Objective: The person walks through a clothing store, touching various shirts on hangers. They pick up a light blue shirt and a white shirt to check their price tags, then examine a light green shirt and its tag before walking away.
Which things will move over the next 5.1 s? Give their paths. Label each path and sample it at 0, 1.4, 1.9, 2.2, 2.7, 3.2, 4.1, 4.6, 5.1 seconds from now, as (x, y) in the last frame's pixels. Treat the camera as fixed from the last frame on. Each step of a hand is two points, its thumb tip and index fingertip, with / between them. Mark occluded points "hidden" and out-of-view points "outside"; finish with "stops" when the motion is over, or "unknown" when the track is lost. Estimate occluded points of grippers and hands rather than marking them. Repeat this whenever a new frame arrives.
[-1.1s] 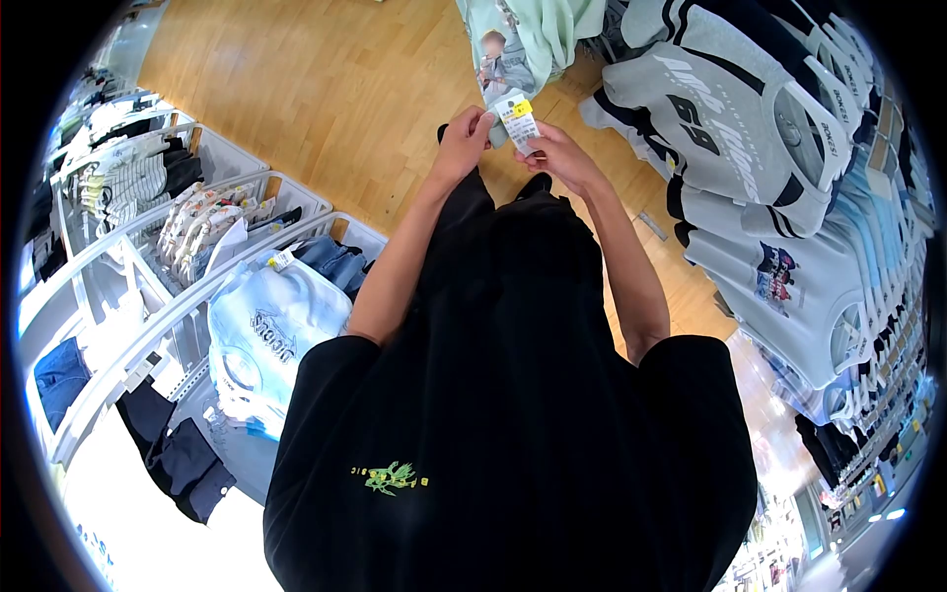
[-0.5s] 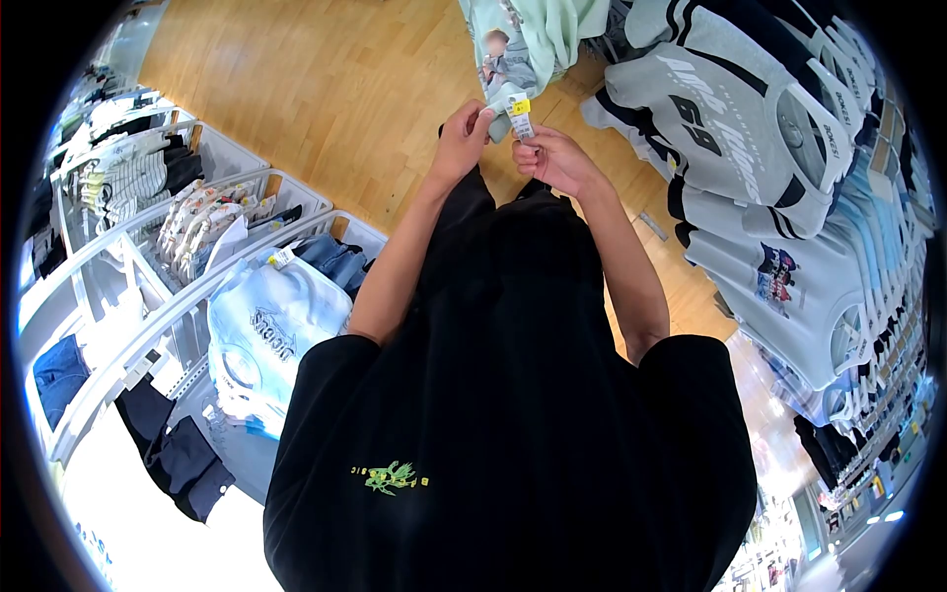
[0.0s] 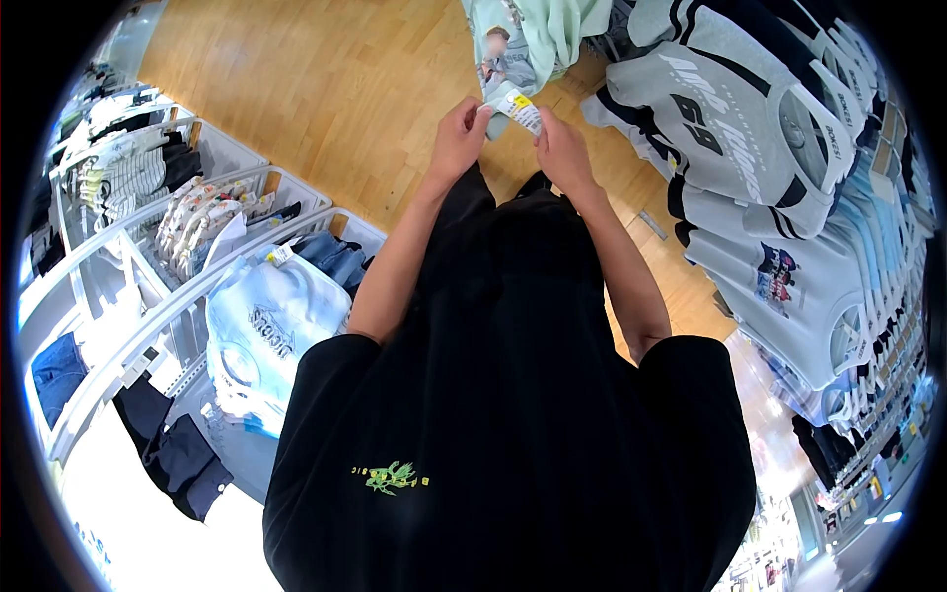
light green printed shirt: (521, 44) (528, 38) (528, 36) (527, 32) (527, 37) (523, 43) (520, 45) (531, 34) (542, 46)
left hand: (489, 110)/(487, 120) (505, 153)/(498, 151) (522, 142)/(510, 120) (505, 127)/(499, 118) (513, 135)/(506, 136) (532, 165)/(527, 160) (512, 120)/(486, 84) (547, 127)/(520, 88) (584, 173)/(562, 127)
right hand: (541, 130)/(539, 116) (554, 101)/(548, 96) (535, 108)/(525, 110) (532, 111)/(524, 122) (513, 112)/(513, 97) (499, 77)/(490, 60) (514, 84)/(497, 63) (553, 78)/(525, 61) (568, 70)/(539, 53)

